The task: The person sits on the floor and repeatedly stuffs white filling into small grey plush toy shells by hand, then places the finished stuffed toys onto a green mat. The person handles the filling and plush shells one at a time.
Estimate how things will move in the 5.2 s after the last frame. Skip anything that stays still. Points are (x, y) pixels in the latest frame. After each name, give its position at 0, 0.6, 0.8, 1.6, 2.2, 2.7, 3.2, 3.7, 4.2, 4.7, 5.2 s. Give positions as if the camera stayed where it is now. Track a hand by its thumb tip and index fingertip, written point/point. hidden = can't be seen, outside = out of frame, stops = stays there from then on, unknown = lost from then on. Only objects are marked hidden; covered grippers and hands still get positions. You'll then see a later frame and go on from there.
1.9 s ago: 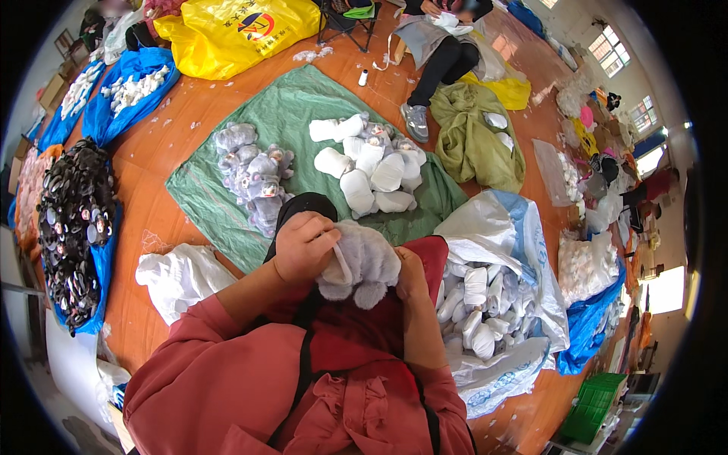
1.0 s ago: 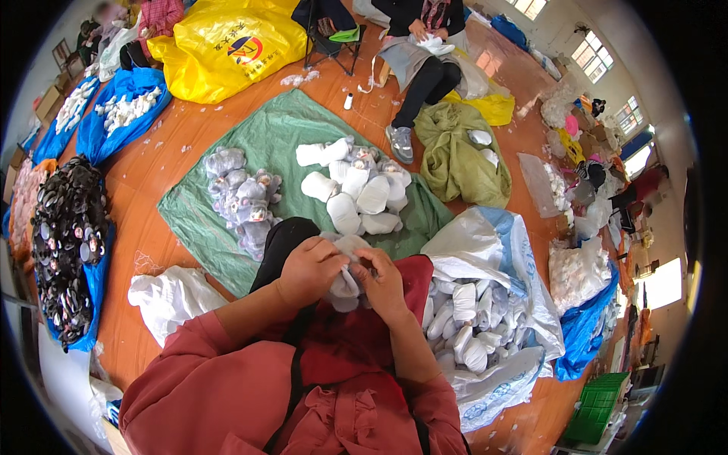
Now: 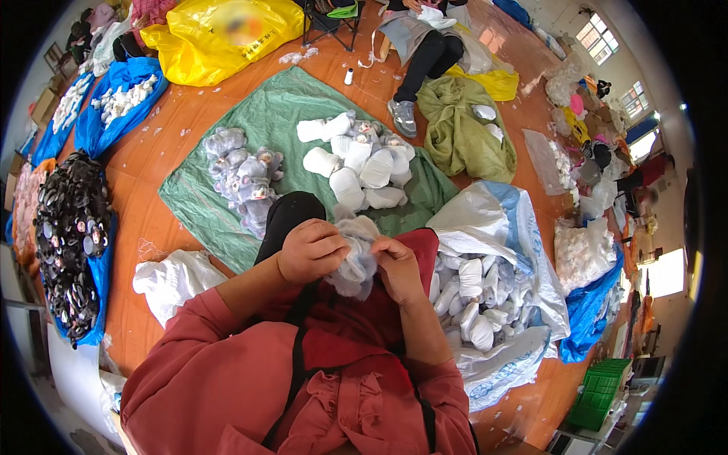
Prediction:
grey plush toy: (355, 257) (344, 262) (347, 265) (359, 240) (359, 263) (352, 248) (368, 257) (369, 250) (348, 224) (320, 214) (257, 196)
left hand: (340, 254)/(344, 252) (341, 267)/(345, 264) (349, 264)/(350, 260) (351, 232)/(353, 220) (344, 255)/(356, 245) (334, 237)/(343, 229) (340, 243)/(351, 227) (361, 249)/(361, 227) (328, 215)/(322, 196) (291, 200)/(285, 187) (229, 193)/(229, 189)
right hand: (371, 254)/(372, 250) (353, 260)/(353, 251) (354, 263)/(356, 254) (363, 258)/(365, 250) (376, 267)/(382, 260) (371, 278)/(379, 248) (382, 247)/(386, 233) (395, 238)/(399, 231) (372, 223)/(368, 214) (344, 233)/(348, 231) (351, 215)/(357, 196)

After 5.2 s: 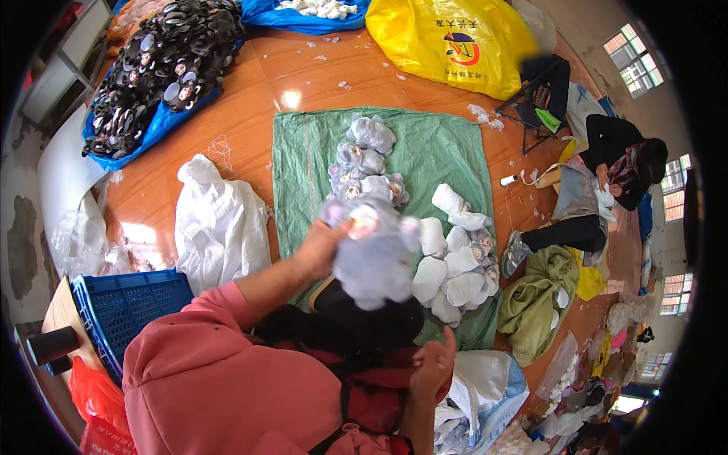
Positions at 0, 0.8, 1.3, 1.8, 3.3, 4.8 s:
grey plush toy: (373, 248) (313, 201) stops
grey plush toy with white lining: hidden hidden hidden (356, 398) (444, 391) (363, 383)
left hand: (353, 222)/(354, 213) (338, 222)/(332, 214) (282, 227)/(281, 228) (302, 220)/(295, 215) (430, 405)/(466, 379) (365, 389)/(385, 370)
right hand: (429, 342)/(445, 327) (384, 441)/(379, 441) (349, 412)/(349, 411) (355, 410)/(359, 404) (419, 395)/(433, 386) (372, 373)/(391, 365)

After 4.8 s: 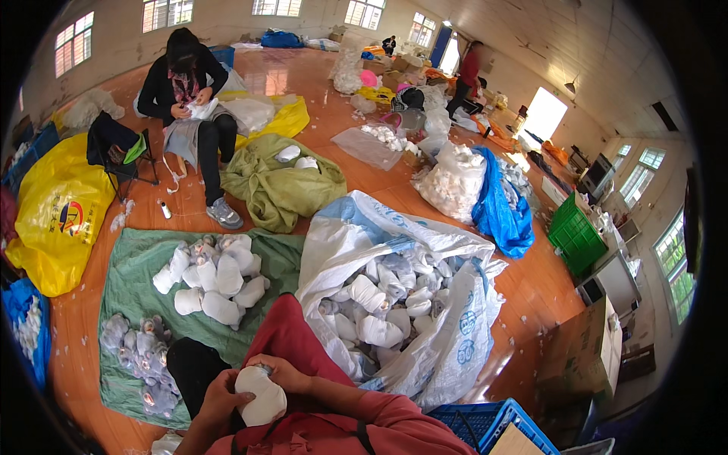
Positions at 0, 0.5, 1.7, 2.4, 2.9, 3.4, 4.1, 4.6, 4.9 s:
grey plush toy with white lining: (260, 395) (261, 392) (243, 394) (253, 392) (260, 388) (262, 390) (253, 362) stops
left hand: (255, 397)/(244, 376) (253, 390)/(234, 375) (237, 394)/(241, 383) (253, 390)/(256, 375) (266, 401)/(261, 373) (263, 385)/(255, 353) (255, 374)/(240, 355) (252, 368)/(235, 349) (255, 381)/(238, 346)
right hand: (255, 385)/(246, 368) (252, 371)/(243, 368) (260, 393)/(242, 378) (259, 387)/(250, 371) (268, 391)/(259, 375) (258, 377)/(259, 371) (260, 370)/(251, 349) (254, 366)/(246, 349) (254, 359)/(245, 343)

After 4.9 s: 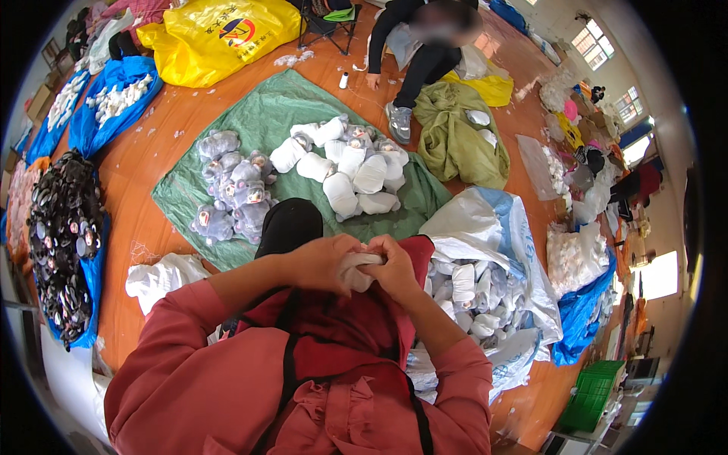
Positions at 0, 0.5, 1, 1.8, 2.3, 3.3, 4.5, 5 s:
grey plush toy with white lining: (358, 271) (358, 255) (355, 263) (350, 241) (340, 234) (348, 244) (337, 256) (330, 263)
left hand: (348, 287)/(361, 246) (349, 256)/(356, 233) (345, 276)/(360, 243) (337, 237)/(345, 224) (332, 220)/(331, 209) (345, 240)/(346, 209) (308, 247)/(316, 221) (302, 267)/(326, 257)
right hand: (361, 266)/(366, 248) (358, 262)/(365, 242) (360, 263)/(366, 247) (349, 256)/(364, 240) (333, 255)/(346, 240) (333, 274)/(344, 266) (382, 281)/(392, 277) (360, 265)/(361, 251)

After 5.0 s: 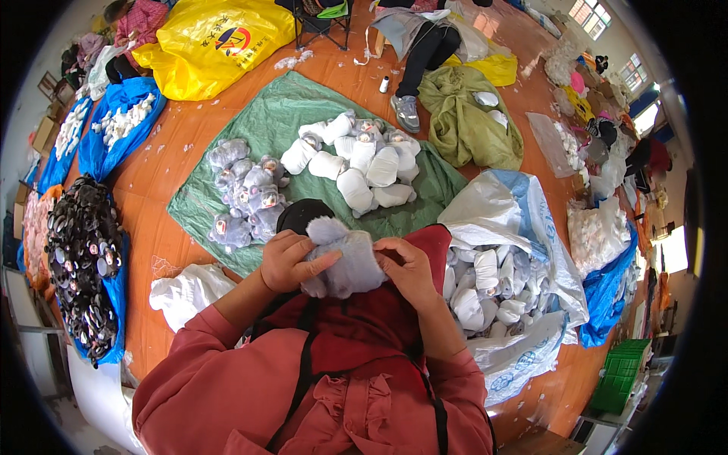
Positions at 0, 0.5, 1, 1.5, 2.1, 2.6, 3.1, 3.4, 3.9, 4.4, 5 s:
grey plush toy with white lining: (345, 262) (342, 284) (343, 265) (345, 246) (373, 256) (377, 246) (364, 267) (366, 267) (373, 244) (320, 170) (244, 184)
left hand: (316, 267)/(339, 256) (308, 279)/(310, 272) (314, 238)/(298, 234) (320, 257)/(321, 233) (352, 257)/(346, 246) (364, 272)/(350, 231) (353, 271)/(350, 266) (350, 276)/(352, 263) (355, 257)/(362, 236) (302, 172)/(301, 166) (257, 190)/(244, 179)
right hand: (376, 261)/(375, 247) (383, 272)/(387, 268) (400, 252)/(394, 246) (402, 240)/(399, 239) (416, 229)/(416, 229) (426, 227)/(423, 227) (404, 229)/(398, 227) (397, 238)/(400, 239) (414, 215)/(415, 218) (427, 186)/(429, 178) (409, 205)/(408, 201)

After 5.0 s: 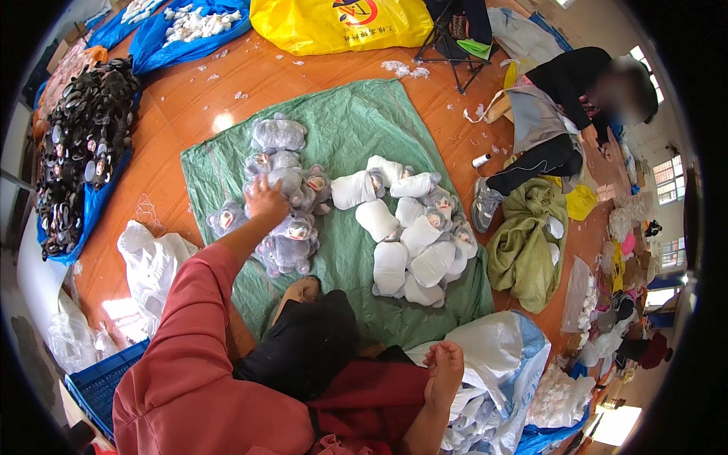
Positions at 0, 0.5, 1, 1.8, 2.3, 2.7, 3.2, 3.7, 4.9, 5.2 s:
white inside-out plush toy: (355, 189) (360, 188) (358, 191) (362, 357) (350, 394) (349, 405) (348, 403) (364, 401) (323, 395) (330, 391)
left hand: (289, 204)/(282, 181) (345, 210)/(342, 181) (351, 204)/(344, 194) (328, 354)/(353, 340) (338, 407)/(354, 400) (344, 417)/(356, 389) (342, 408)/(340, 379) (348, 425)/(379, 406) (326, 403)/(342, 394) (346, 399)/(354, 389)
right hand: (440, 349)/(441, 344) (437, 352)/(440, 349) (439, 349)/(440, 343) (376, 364)/(414, 334) (371, 387)/(390, 361) (368, 394)/(376, 369) (340, 391)/(348, 370) (351, 386)/(360, 368) (338, 392)/(343, 380) (343, 378)/(348, 362)

